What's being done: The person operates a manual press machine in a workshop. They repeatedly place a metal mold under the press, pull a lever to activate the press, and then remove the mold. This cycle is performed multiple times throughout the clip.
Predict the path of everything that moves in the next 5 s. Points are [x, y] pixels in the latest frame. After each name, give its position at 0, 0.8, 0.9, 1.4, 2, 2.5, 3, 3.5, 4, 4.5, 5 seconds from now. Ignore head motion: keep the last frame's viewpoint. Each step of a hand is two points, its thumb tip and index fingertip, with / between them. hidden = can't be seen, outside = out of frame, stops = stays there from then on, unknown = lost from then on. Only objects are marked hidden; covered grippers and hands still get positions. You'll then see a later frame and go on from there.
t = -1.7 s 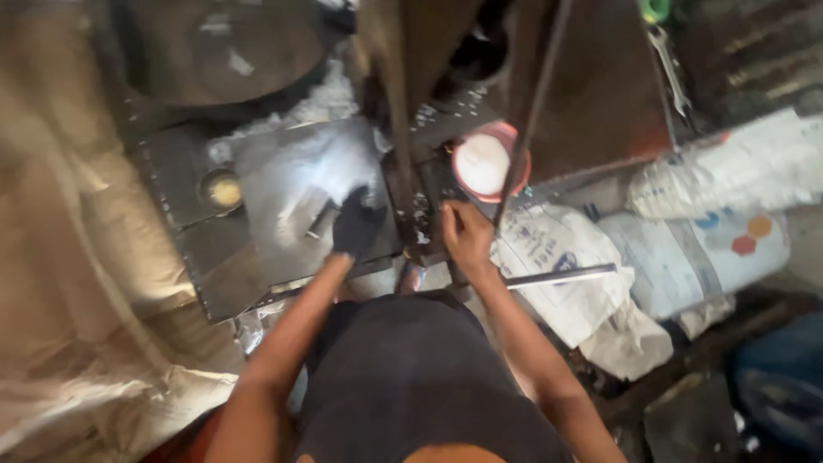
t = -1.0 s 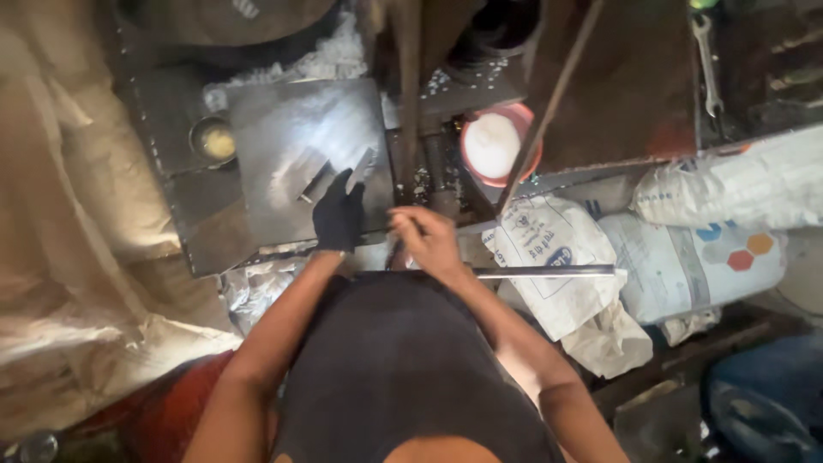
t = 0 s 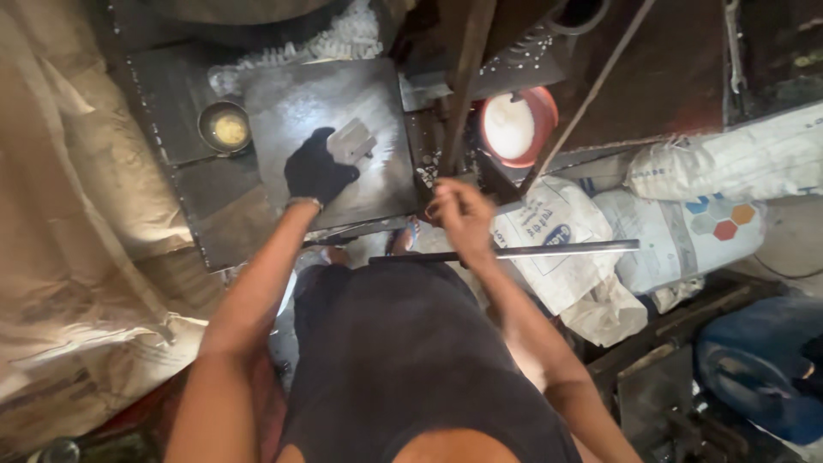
steel mold half with pins: [347, 139] [416, 87] [419, 92] [418, 100] [418, 109] stops
steel T-bar vise handle: [478, 255] [478, 255] [478, 255] [478, 255] [479, 264] [477, 261] [490, 260] [492, 268] stops
left hand: [359, 170]/[335, 130] [416, 108]/[400, 85] [424, 106]/[409, 81] [384, 133]/[385, 129] [394, 268]/[398, 252] [373, 290]/[364, 280] [434, 258]/[433, 234] [465, 189]/[473, 177] [464, 187]/[468, 185] stops
right hand: [441, 190]/[439, 182] [485, 165]/[487, 168] [482, 165]/[484, 169] [506, 212]/[510, 209] [509, 225]/[482, 229] [637, 209]/[618, 210] [609, 202]/[603, 210] outside outside outside outside

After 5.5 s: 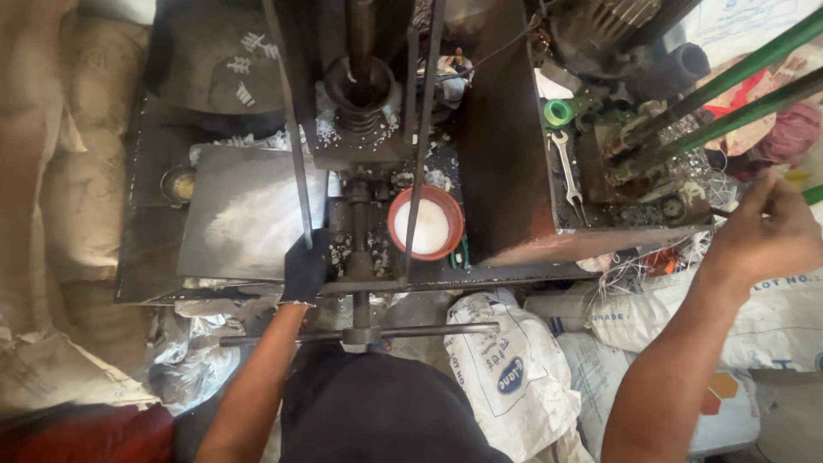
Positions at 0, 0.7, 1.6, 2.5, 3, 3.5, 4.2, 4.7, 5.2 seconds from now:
steel mold half with pins: [334, 184] [334, 184] [334, 184] hidden hidden [246, 174] [229, 185] stops
flat steel mold half: hidden hidden hidden hidden hidden [249, 180] [239, 198] [266, 194] hidden
steel T-bar vise handle: [361, 336] [358, 334] [345, 315] [364, 320] stops
left hand: [328, 237]/[329, 237] [261, 345]/[254, 340] [286, 324]/[287, 326] [316, 184]/[306, 167] [335, 165]/[330, 150] [241, 188]/[223, 159] [190, 239]/[194, 229] [265, 210]/[270, 190] [317, 171]/[321, 165]
right hand: [762, 190]/[761, 188] [516, 302]/[502, 307] [253, 336]/[253, 344] [373, 161]/[379, 164] [380, 173]/[377, 166] [329, 196]/[332, 190] [219, 218]/[258, 176] [279, 225]/[283, 218] [340, 214]/[345, 211]

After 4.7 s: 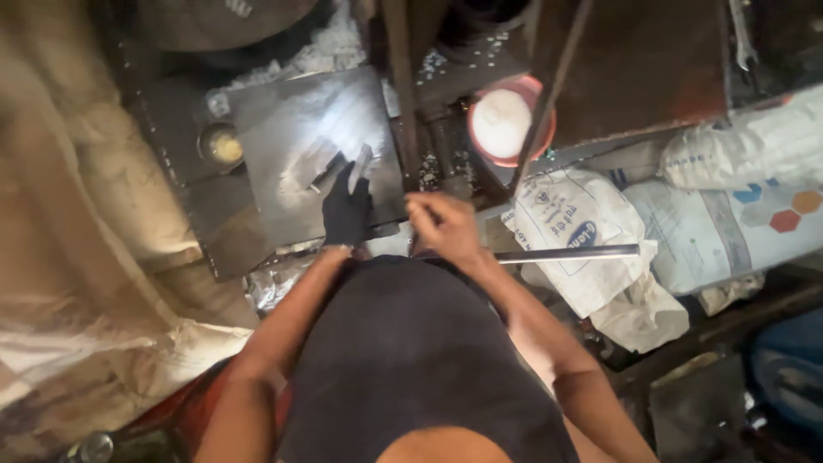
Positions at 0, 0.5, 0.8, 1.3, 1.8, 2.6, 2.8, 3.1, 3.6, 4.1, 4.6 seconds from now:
steel mold half with pins: [315, 168] [315, 168] [315, 168] [313, 175] [344, 161] [291, 162] [295, 166] [287, 161] [284, 161] [292, 171] [301, 174]
flat steel mold half: [361, 163] hidden hidden hidden hidden [315, 166] [307, 173] [305, 174] [306, 167] [305, 180] hidden
small white molded plastic piece: hidden hidden hidden hidden hidden hidden hidden [322, 180] [356, 185] hidden hidden
left hand: [368, 182]/[362, 157] [397, 114]/[396, 104] [348, 126]/[357, 105] [337, 200]/[306, 152] [352, 187]/[338, 132] [299, 180]/[287, 132] [280, 145]/[276, 136] [278, 143]/[274, 134] [274, 168]/[269, 155] [322, 193]/[275, 169] [318, 207]/[300, 202]
right hand: [413, 206]/[413, 196] [465, 170]/[467, 164] [463, 166]/[466, 160] [462, 166]/[463, 160] [462, 163]/[465, 157] [381, 213]/[379, 203] [326, 188]/[328, 187] [327, 177]/[327, 179] [362, 181]/[359, 186] [306, 145]/[275, 123] [322, 192]/[313, 181]

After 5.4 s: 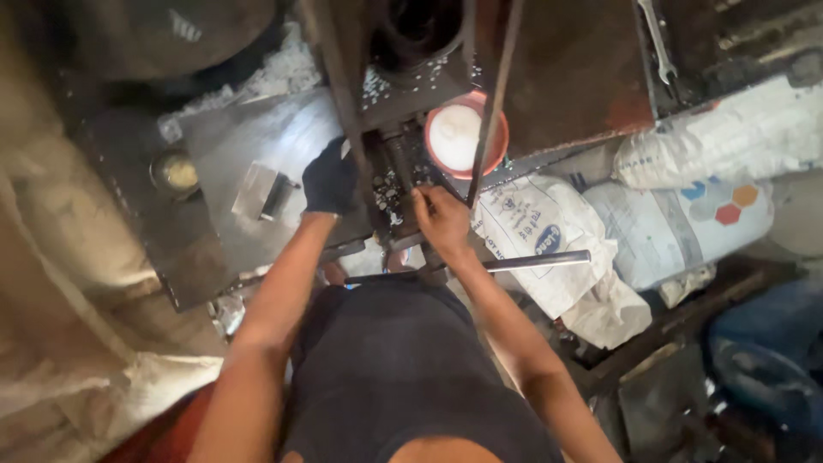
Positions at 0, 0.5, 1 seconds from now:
flat steel mold half: hidden [309, 187] [292, 192]
left hand: [350, 153]/[340, 141] [268, 236]/[254, 225] [281, 211]/[244, 177]
right hand: [415, 191]/[418, 189] [301, 213]/[323, 172] [290, 205]/[303, 180]

